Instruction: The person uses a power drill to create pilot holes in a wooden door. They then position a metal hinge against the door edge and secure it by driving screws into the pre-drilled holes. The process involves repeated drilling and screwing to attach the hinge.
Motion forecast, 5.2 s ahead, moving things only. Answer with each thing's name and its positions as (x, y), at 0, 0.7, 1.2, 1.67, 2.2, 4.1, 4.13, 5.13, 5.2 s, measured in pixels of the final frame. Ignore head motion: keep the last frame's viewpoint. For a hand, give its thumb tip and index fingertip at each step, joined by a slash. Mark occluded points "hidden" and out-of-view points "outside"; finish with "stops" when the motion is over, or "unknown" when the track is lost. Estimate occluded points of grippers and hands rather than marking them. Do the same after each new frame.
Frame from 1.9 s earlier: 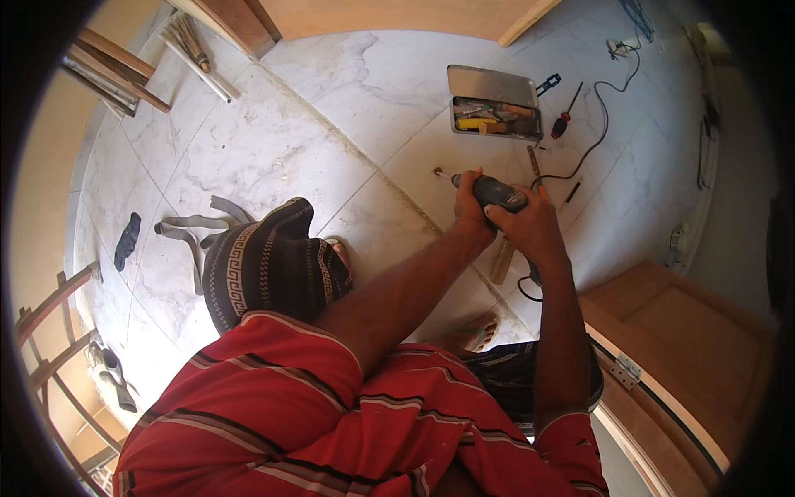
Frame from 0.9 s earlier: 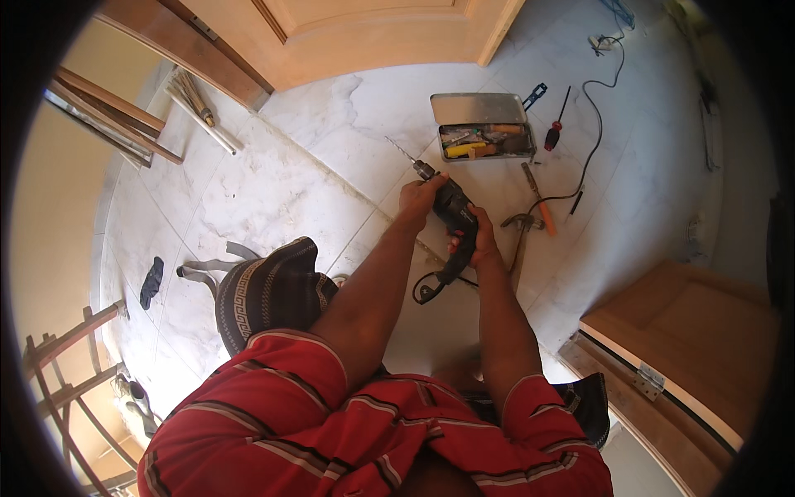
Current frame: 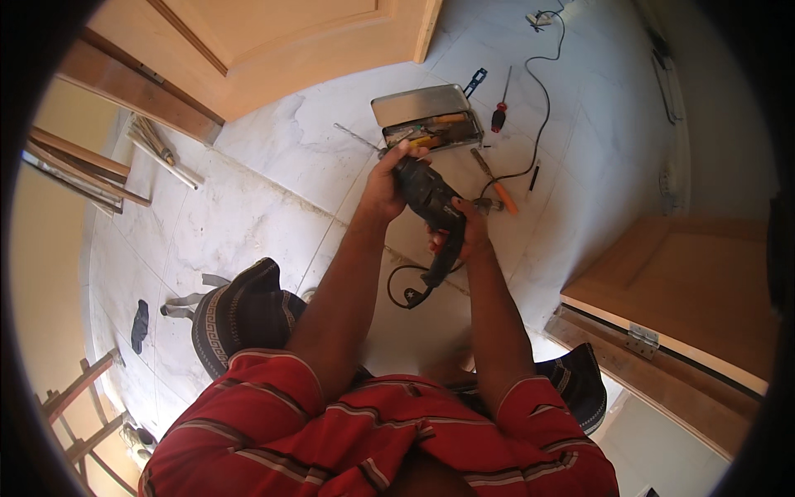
dark corded power drill: (426, 195) (493, 220) (441, 206) (429, 200) (421, 199) (420, 195) (420, 196) (415, 191) (415, 192)
left hand: (404, 141)/(415, 150) (457, 177)/(488, 191) (417, 185)/(439, 190) (408, 185)/(428, 189) (400, 182)/(420, 187) (401, 179)/(422, 183) (400, 179)/(422, 183) (394, 176)/(418, 179) (393, 176)/(417, 179)
right hand: (460, 197)/(433, 209) (491, 239)/(500, 221) (438, 229)/(445, 197) (421, 222)/(428, 196) (415, 217)/(424, 194) (412, 216)/(426, 195) (412, 216)/(426, 195) stops

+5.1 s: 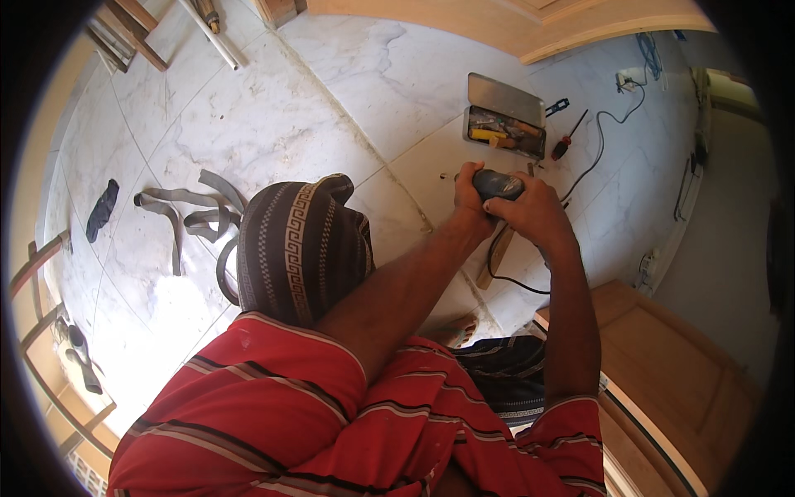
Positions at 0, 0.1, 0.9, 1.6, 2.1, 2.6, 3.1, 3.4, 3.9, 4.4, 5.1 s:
dark corded power drill: (496, 185) (496, 186) (508, 180) (501, 193) (499, 194) (499, 192) (497, 192) (496, 193) (508, 191) (504, 203) (497, 202)
left hand: (477, 159)/(494, 172) (477, 159)/(493, 172) (489, 146)/(501, 155) (483, 166)/(499, 178) (481, 168)/(493, 179) (480, 167)/(492, 178) (479, 166)/(489, 177) (480, 166)/(489, 177) (490, 160)/(497, 170) (487, 175)/(493, 186) (481, 173)/(487, 184)
right hand: (494, 206)/(507, 193) (493, 206)/(506, 193) (499, 201)/(515, 177) (497, 215)/(508, 199) stops

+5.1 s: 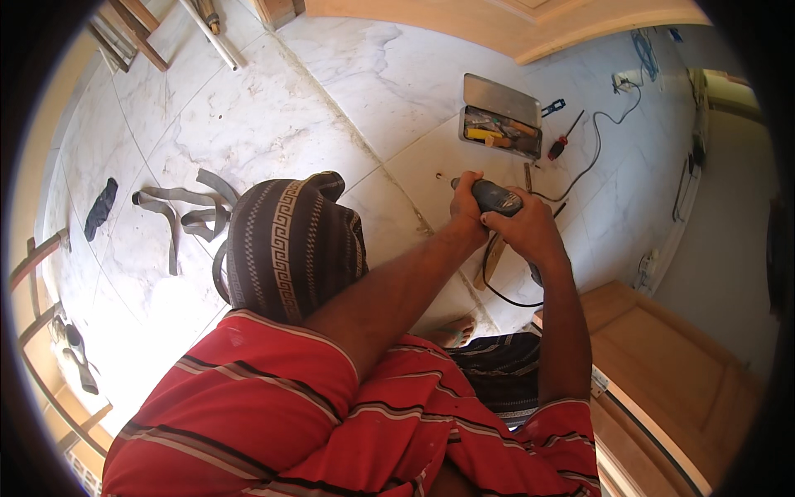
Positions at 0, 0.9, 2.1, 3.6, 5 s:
dark corded power drill: (493, 199) (483, 197) (496, 168) (451, 211) (455, 203)
left hand: (476, 171)/(483, 182) (468, 170)/(477, 182) (497, 217)/(504, 221) (465, 289)/(467, 283) (454, 287)/(455, 287)
right hand: (490, 218)/(500, 200) (476, 216)/(490, 197) (502, 172)/(509, 170) (455, 241)/(470, 203) (454, 221)/(475, 206)

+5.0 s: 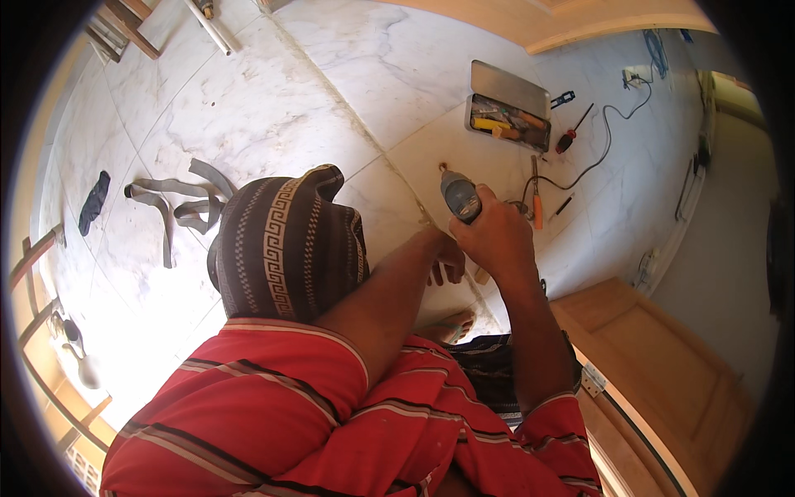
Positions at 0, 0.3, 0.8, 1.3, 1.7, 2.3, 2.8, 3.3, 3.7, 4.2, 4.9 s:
dark corded power drill: (461, 198) (507, 174) (461, 190) (504, 171) (523, 201) (444, 167) (468, 163) (468, 167) (520, 187) (508, 190) (498, 183)
left hand: (456, 281)/(456, 281) (457, 285)/(458, 282) (447, 281)/(447, 278) (457, 278)/(456, 275) (447, 283)/(445, 280) (399, 270)/(386, 267) (398, 155)/(396, 157) (420, 153)/(415, 153) (490, 182)/(498, 187) (488, 181)/(514, 188) (475, 175)/(500, 177)
right hand: (460, 218)/(482, 201) (505, 179)/(515, 180) (462, 211)/(481, 196) (500, 173)/(512, 176) (542, 205)/(533, 210) (462, 163)/(444, 173) (487, 166)/(468, 169) (489, 174)/(468, 175) (522, 193)/(519, 193) (515, 211)/(522, 198) (499, 199)/(512, 188)

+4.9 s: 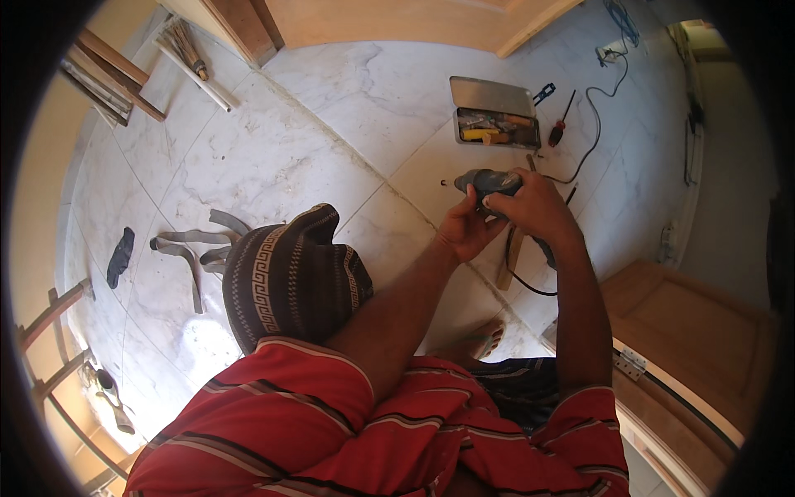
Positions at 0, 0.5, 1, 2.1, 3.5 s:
dark corded power drill: (492, 186) (495, 188) (498, 187) (517, 196) (512, 223)
open metal toolbox with tools: (494, 113) (494, 113) (494, 113) (494, 113) (540, 129)
left hand: (469, 183)/(496, 181) (469, 185)/(493, 183) (471, 185)/(496, 183) (480, 165)/(515, 176) (421, 165)/(452, 180)
right hand: (493, 199)/(506, 188) (494, 202)/(504, 189) (496, 200)/(507, 189) (513, 209)/(522, 198) (481, 144)/(489, 133)

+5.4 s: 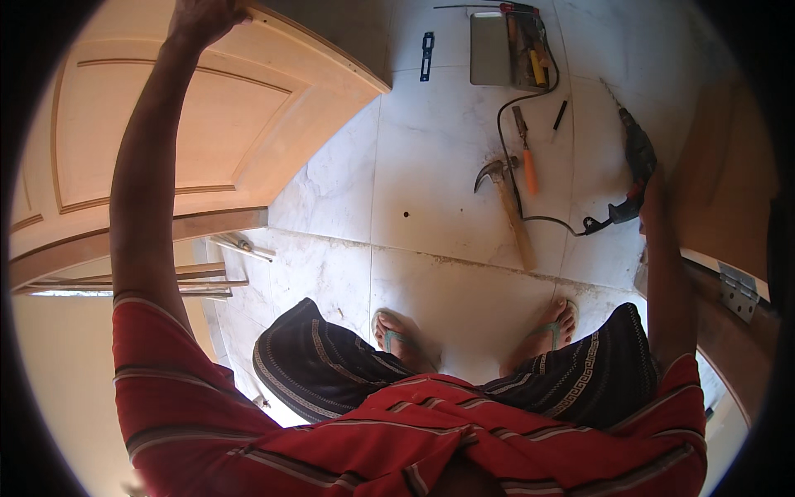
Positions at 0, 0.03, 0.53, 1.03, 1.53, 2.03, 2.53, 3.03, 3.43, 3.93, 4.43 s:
light wooden panel door: (193, 130) (198, 130) (216, 172) (220, 216) (219, 245) (226, 241) (219, 239) (224, 237) (223, 230) (226, 227) (219, 222)
left hand: (248, 14)/outside (251, 17)/outside (233, 167)/(215, 130) (229, 239)/(215, 216) (244, 258)/(218, 234) (242, 257)/(224, 234) (242, 256)/(225, 238) (246, 254)/(223, 229) (248, 256)/(226, 231) (245, 257)/(224, 232) (242, 255)/(225, 233)
right hand: (657, 162)/(643, 172) (660, 163)/(647, 173) (647, 168)/(646, 171) (458, 165)/(464, 163) (411, 212)/(412, 216) (413, 211)/(413, 215) (408, 219)/(414, 226) (416, 222)/(416, 222) (418, 222)/(419, 220) (417, 219)/(419, 217) (410, 216)/(418, 221)

